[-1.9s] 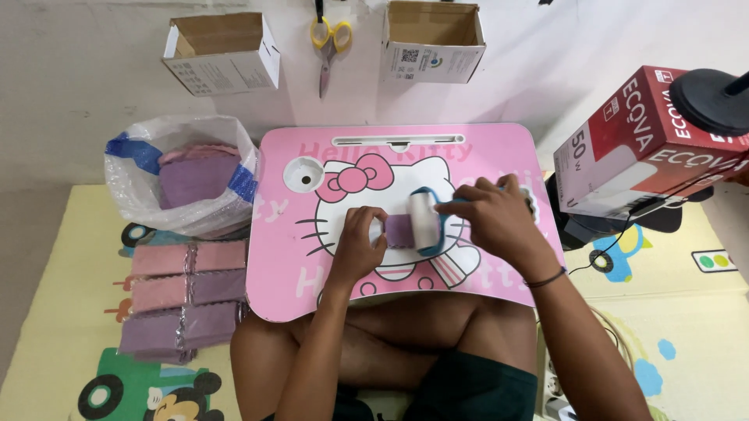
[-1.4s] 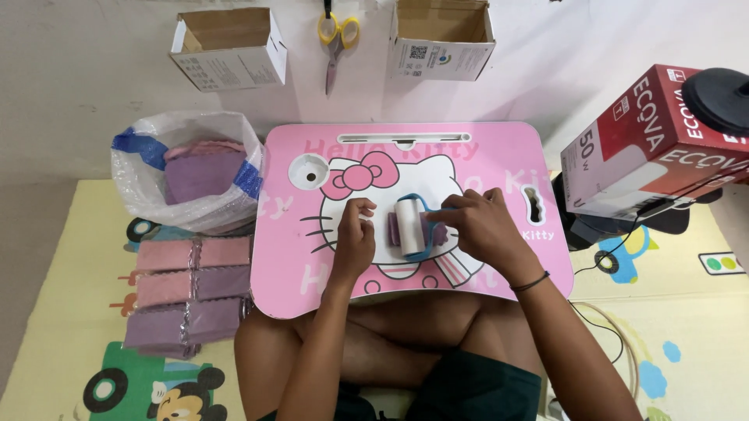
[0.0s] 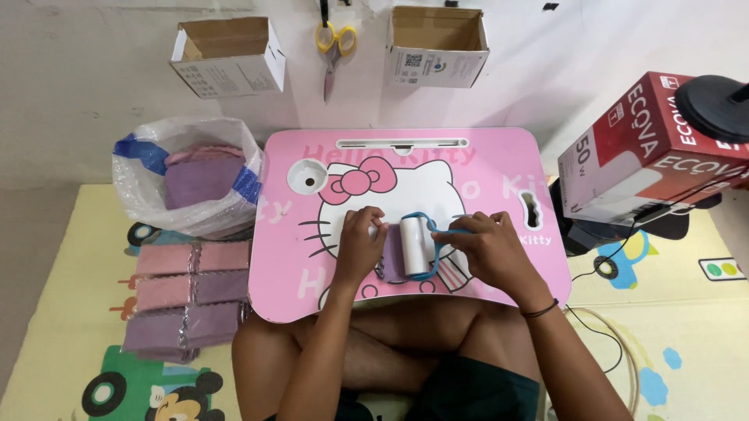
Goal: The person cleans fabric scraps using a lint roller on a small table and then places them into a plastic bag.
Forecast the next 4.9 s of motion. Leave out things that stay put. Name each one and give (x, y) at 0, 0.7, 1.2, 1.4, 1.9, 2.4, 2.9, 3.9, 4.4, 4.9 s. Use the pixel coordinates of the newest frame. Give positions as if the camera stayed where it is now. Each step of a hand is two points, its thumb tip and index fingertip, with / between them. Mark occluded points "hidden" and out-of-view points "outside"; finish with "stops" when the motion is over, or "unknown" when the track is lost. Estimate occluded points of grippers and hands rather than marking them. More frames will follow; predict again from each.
blue lint roller: (428, 243) (405, 245) (427, 239) (404, 240) (479, 202) (489, 198) (488, 197) (432, 250) (440, 252) (430, 249)
folded purple cloth: (398, 251) (396, 251) (396, 251) (396, 251) (395, 253) (398, 250) (408, 208) (400, 242) (402, 243) (394, 240)
left hand: (386, 227)/(384, 218) (358, 213)/(371, 205) (357, 215)/(369, 206) (355, 215)/(367, 205) (379, 227)/(377, 222) (381, 226)/(379, 227) (410, 206)/(404, 197) (377, 237)/(388, 225) (376, 236)/(388, 223) (376, 235)/(374, 209)
right hand: (457, 243)/(439, 243) (432, 245)/(417, 246) (457, 241)/(438, 237) (431, 240)/(412, 239) (499, 221)/(490, 200) (500, 220)/(499, 200) (497, 222)/(499, 199) (460, 260)/(443, 251) (469, 263)/(449, 251) (458, 257)/(437, 248)

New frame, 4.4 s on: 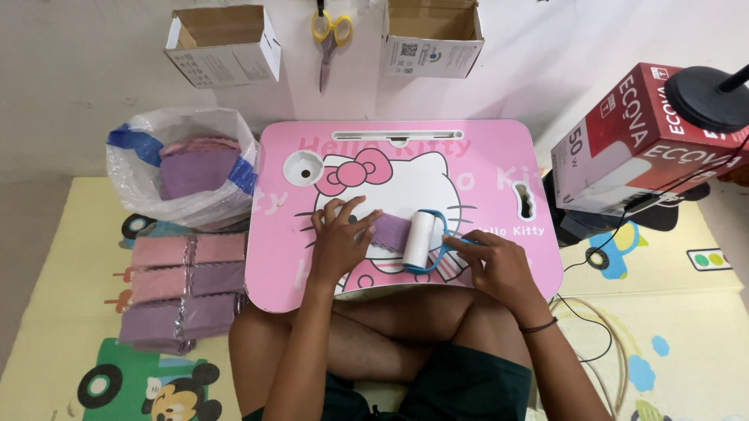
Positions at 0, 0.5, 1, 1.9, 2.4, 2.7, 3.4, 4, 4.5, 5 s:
blue lint roller: (434, 242) (425, 240) (408, 234) (435, 222) (395, 227) (407, 227) (452, 193) outside (433, 9) (439, 14)
folded purple cloth: (397, 234) (389, 231) (389, 231) (384, 230) (382, 231) (382, 231) (384, 228) (378, 216) (368, 214) (362, 225)
left hand: (371, 228)/(383, 215) (371, 227)/(369, 200) (348, 214)/(356, 203) (379, 248)/(381, 212) (364, 258)/(375, 199) (352, 248)/(360, 191) (376, 240)/(378, 216) (354, 225)/(352, 222) (348, 214)/(347, 213) (350, 223)/(351, 214)
right hand: (463, 253)/(444, 241) (453, 246)/(431, 238) (434, 238)/(414, 235) (464, 233)/(448, 218) (419, 223)/(404, 223) (435, 224)/(419, 225) (471, 217)/(475, 191) outside (458, 29)/(440, 23) (370, 234)/(349, 201)

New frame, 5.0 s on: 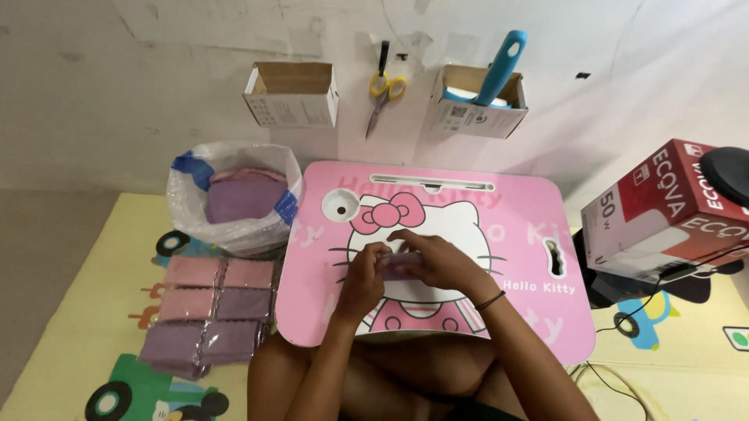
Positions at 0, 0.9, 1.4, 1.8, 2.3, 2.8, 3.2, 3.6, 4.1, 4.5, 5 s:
folded purple cloth: (400, 262) (439, 250) (448, 244) (450, 244) (445, 243) (448, 242) (454, 239) (456, 260) (451, 247) (464, 246) (469, 234)
small clear plastic bag: hidden hidden hidden hidden hidden (324, 77) (379, 178) (429, 271) (433, 269) (430, 261) (422, 278)
left hand: (386, 259)/(388, 251) (384, 255)/(382, 239) (314, 129)/(311, 126) (320, 106)/(302, 106) (314, 85)/(304, 97) (316, 69)/(316, 70) (397, 224)/(397, 228) (436, 254)/(434, 262) (420, 254)/(422, 259) (417, 263)/(415, 259) (421, 270)/(417, 267)
right hand: (406, 272)/(389, 238) (446, 256)/(434, 240) (451, 252)/(441, 236) (453, 253)/(443, 237) (451, 249)/(439, 235) (453, 249)/(442, 234) (453, 245)/(441, 238) (480, 259)/(431, 265) (447, 251)/(444, 260) (466, 246)/(453, 243) (458, 238)/(501, 190)

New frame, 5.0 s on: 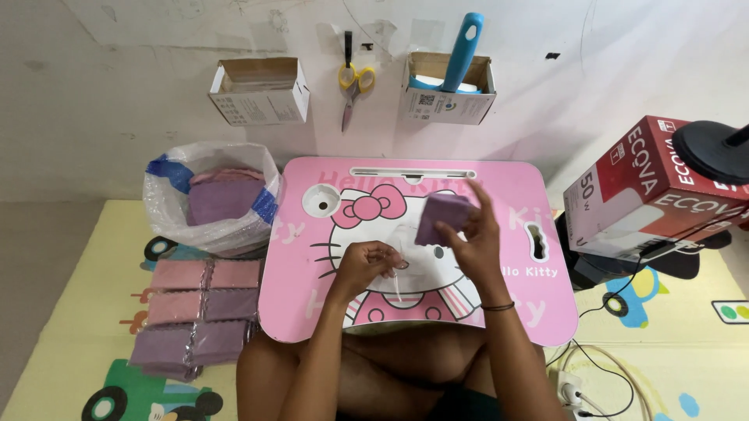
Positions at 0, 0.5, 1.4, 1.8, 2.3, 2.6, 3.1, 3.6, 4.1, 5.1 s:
folded purple cloth: (442, 220) (407, 234) (415, 260) (412, 260) (406, 251) (405, 254) (402, 268) (400, 268) (403, 275) (405, 279)
left hand: (402, 259)/(399, 256) (395, 255)/(398, 272) (394, 262)/(402, 270) (396, 265)/(401, 261) (390, 254)/(396, 250) (395, 260)/(397, 250) (387, 253)/(394, 246) (377, 246)/(386, 229) (385, 252)/(385, 227) (384, 259)/(379, 227)
right hand: (434, 225)/(472, 175) (409, 243)/(401, 197) (409, 257)/(412, 242) (400, 245)/(406, 225) (406, 256)/(398, 237) (411, 248)/(409, 236) (406, 264)/(403, 244) (410, 253)/(418, 211) (421, 255)/(431, 219) (416, 258)/(431, 222)

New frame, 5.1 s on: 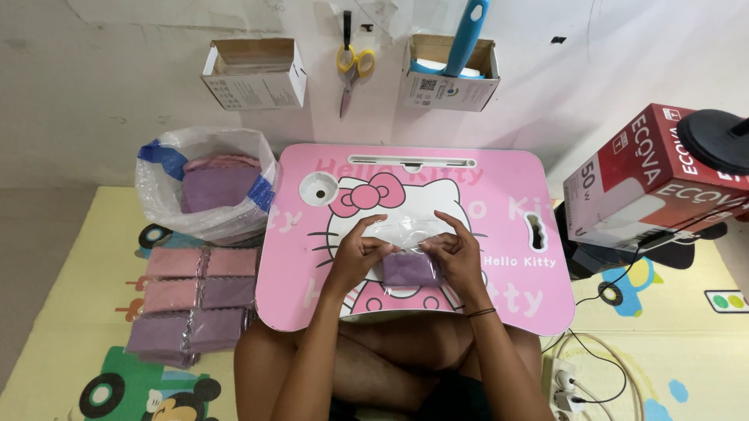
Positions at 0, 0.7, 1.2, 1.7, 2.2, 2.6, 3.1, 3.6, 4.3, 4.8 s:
folded purple cloth: (410, 269) (409, 261) (405, 250) (404, 243) (406, 240) (407, 258) (409, 261) (408, 253) (410, 238) (383, 228)
small clear plastic bag: (410, 251) (408, 246) (404, 235) (399, 229) (398, 225) (405, 242) (408, 246) (408, 252) (411, 238) (385, 228)
left hand: (390, 248)/(384, 215) (388, 241)/(379, 210) (382, 238)/(373, 208) (378, 233)/(369, 210) (378, 235)/(368, 210) (389, 246)/(376, 209) (387, 238)/(392, 227) (373, 236)/(389, 218) (407, 251)/(411, 237) (384, 243)/(367, 214)
right hand: (422, 248)/(437, 211) (424, 243)/(436, 211) (421, 250)/(435, 210) (422, 256)/(441, 206) (429, 245)/(441, 207) (426, 243)/(425, 219) (433, 243)/(423, 229) (443, 255)/(424, 253) (444, 253)/(427, 245) (428, 257)/(414, 239)

